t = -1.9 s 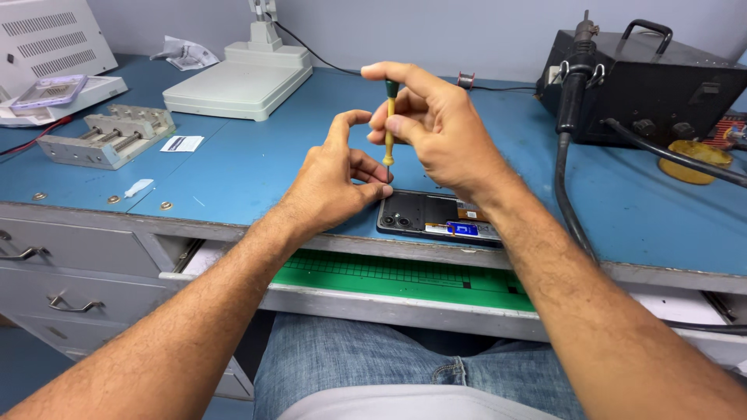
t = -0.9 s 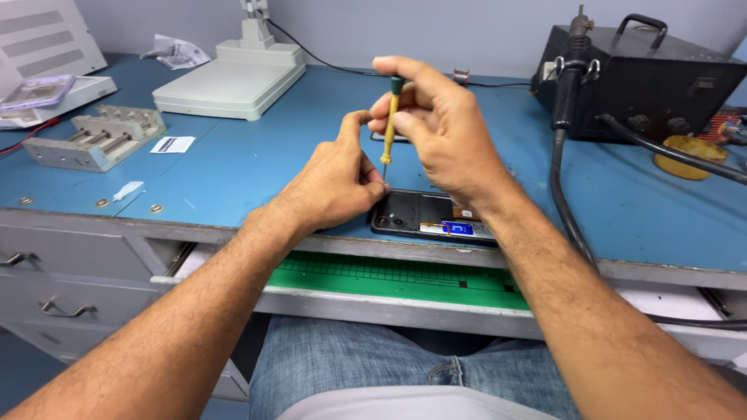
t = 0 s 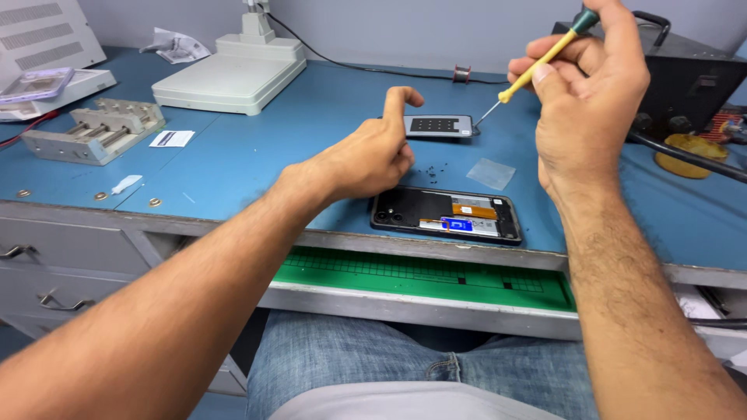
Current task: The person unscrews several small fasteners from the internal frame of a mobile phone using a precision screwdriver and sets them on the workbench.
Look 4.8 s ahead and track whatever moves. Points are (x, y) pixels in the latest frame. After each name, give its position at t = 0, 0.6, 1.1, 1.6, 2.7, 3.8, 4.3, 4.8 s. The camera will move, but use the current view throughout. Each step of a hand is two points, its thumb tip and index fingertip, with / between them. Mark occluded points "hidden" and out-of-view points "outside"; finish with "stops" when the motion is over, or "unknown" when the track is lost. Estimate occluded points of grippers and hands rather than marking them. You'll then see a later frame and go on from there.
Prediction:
yellow precision screwdriver with green cap: (538, 66) (411, 125) (389, 129) (367, 135) (380, 134) (490, 86) (493, 101) (390, 141)
left hand: (397, 157)/(411, 101) (348, 168)/(370, 110) (344, 171)/(368, 115) (376, 181)/(362, 110) (360, 188)/(365, 127) (377, 176)/(387, 109) (374, 151)/(389, 101) (354, 178)/(374, 128)
right hand: (539, 68)/outside (416, 125)/(420, 59) (392, 131)/(389, 66) (357, 133)/(342, 84) (365, 124)/(353, 73) (489, 92)/(520, 15) (496, 102)/(525, 29) (390, 145)/(384, 74)

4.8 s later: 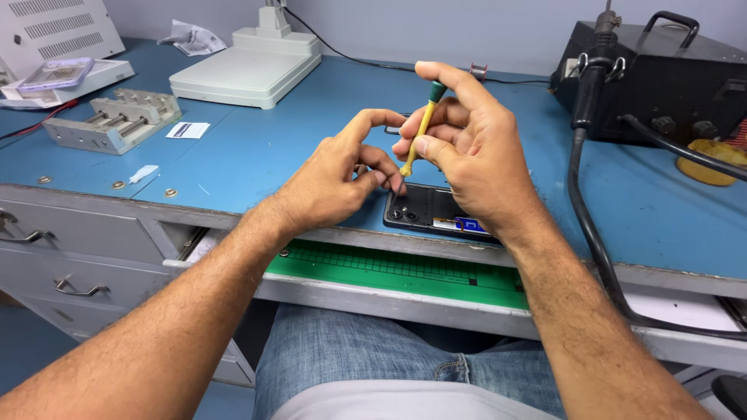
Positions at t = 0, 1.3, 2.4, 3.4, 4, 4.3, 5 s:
yellow precision screwdriver with green cap: (420, 134) (409, 138) (405, 140) (406, 132) (589, 95) (577, 103) (419, 141)
left hand: (381, 171)/(403, 122) (387, 177)/(404, 132) (402, 199)/(407, 130) (386, 197)/(402, 124) (418, 156)/(431, 96) (396, 142)/(410, 97) (383, 178)/(399, 116)
right hand: (420, 138)/(417, 67) (403, 146)/(389, 91) (401, 131)/(390, 78) (399, 135)/(397, 68) (594, 88)/(648, 27) (583, 98)/(636, 40) (416, 138)/(428, 69)

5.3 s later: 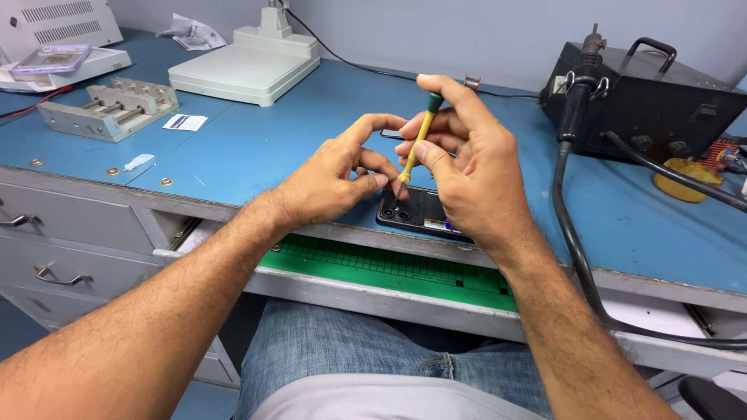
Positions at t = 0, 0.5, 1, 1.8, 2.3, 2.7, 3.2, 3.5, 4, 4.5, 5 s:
yellow precision screwdriver with green cap: (418, 144) (415, 150) (413, 149) (411, 147) (414, 146) (414, 148) (412, 144) (412, 142) (412, 139) (416, 141) (476, 110)
left hand: (384, 179)/(404, 124) (379, 190)/(406, 129) (378, 196)/(409, 131) (404, 204)/(404, 125) (410, 208)/(409, 126) (416, 209)/(415, 126) (410, 208)/(407, 132) (400, 200)/(408, 122) (397, 200)/(409, 123) (389, 200)/(410, 114) (392, 206)/(410, 116)
right hand: (418, 145)/(421, 78) (406, 151)/(394, 95) (411, 149)/(407, 79) (390, 139)/(383, 90) (403, 142)/(395, 90) (401, 146)/(397, 84) (403, 132)/(387, 70) (406, 132)/(395, 76) (405, 134)/(395, 79) (406, 137)/(403, 72) (485, 105)/(524, 23)

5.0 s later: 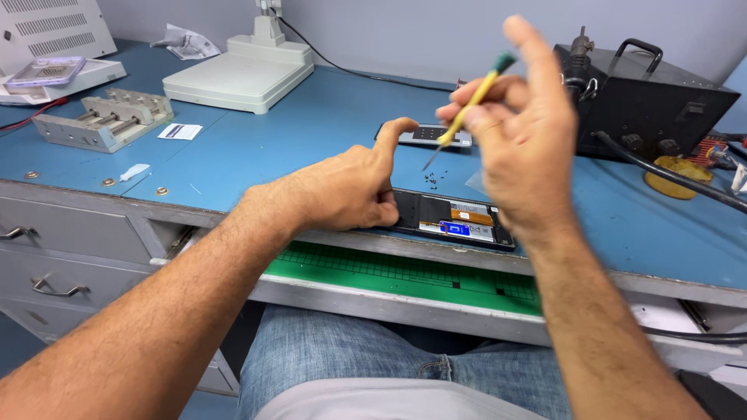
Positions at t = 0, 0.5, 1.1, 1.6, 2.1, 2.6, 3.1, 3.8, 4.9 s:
yellow precision screwdriver with green cap: (467, 111) (533, 107) (545, 114) (536, 121) (421, 153) (409, 158) stops
left hand: (386, 208)/(402, 118) (388, 209)/(406, 135) (401, 189)/(405, 149) (396, 140)/(405, 103) (376, 190)/(390, 129) (377, 193)/(394, 134) (379, 197)/(396, 138) (384, 219)/(400, 140) (402, 223)/(410, 142)
right hand: (476, 106)/(513, 24) (538, 108)/(585, 38) (550, 115)/(597, 48) (539, 118)/(577, 52) (422, 154)/(428, 89) (403, 165)/(404, 99) (410, 168)/(393, 87) (393, 168)/(389, 101) (398, 151)/(391, 98)

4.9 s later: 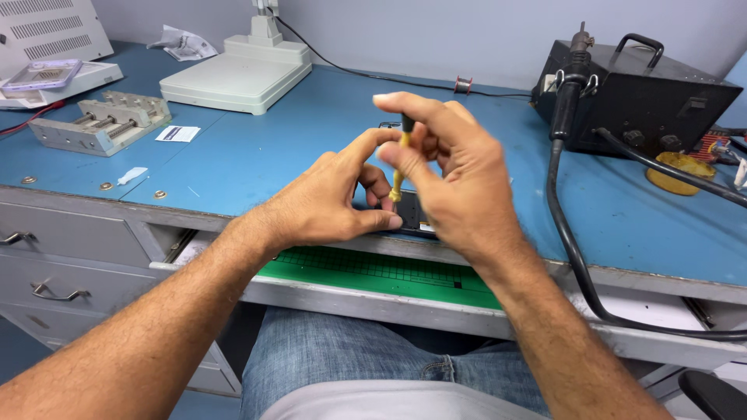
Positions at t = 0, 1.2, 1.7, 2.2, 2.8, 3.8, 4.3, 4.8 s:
yellow precision screwdriver with green cap: (402, 161) (461, 126) (670, 87) (569, 114) (394, 158) (380, 159) stops
left hand: (397, 223)/(404, 142) (382, 217)/(407, 122) (384, 204)/(409, 152) (378, 145)/(404, 92) (356, 206)/(366, 131) (374, 213)/(374, 137) (384, 216)/(376, 135) (391, 222)/(376, 138)
right hand: (392, 152)/(383, 99) (473, 123)/(498, 48) (691, 90)/(688, 75) (585, 106)/(628, 47) (399, 154)/(399, 97) (375, 156)/(370, 101) (383, 164)/(373, 105) (368, 156)/(361, 100)

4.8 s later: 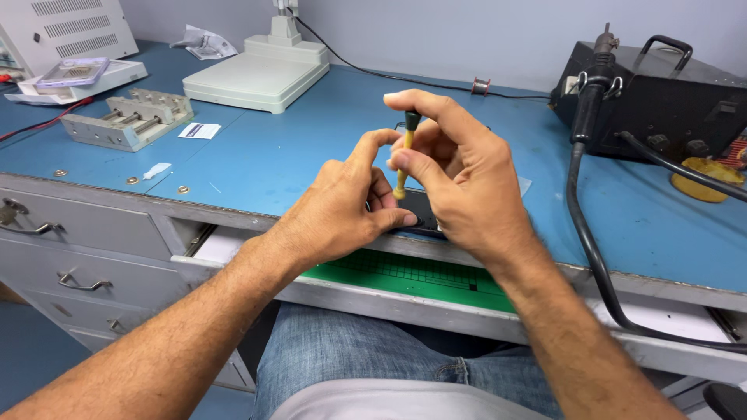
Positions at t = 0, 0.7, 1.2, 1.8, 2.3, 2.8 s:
yellow precision screwdriver with green cap: (405, 159) (407, 156) (410, 154) (563, 158) (538, 184) (537, 172)
opened black smartphone: (428, 216) (428, 216) (428, 216) (428, 216) (428, 216) (453, 219)
left hand: (412, 221)/(398, 138) (387, 218)/(392, 135) (384, 208)/(387, 130) (394, 177)/(393, 111) (411, 132)/(419, 83) (367, 163)/(373, 132)
right hand: (391, 156)/(386, 100) (391, 160)/(393, 96) (402, 162)/(404, 97) (559, 164)/(543, 148) (546, 186)/(523, 167) (458, 259)/(472, 179)

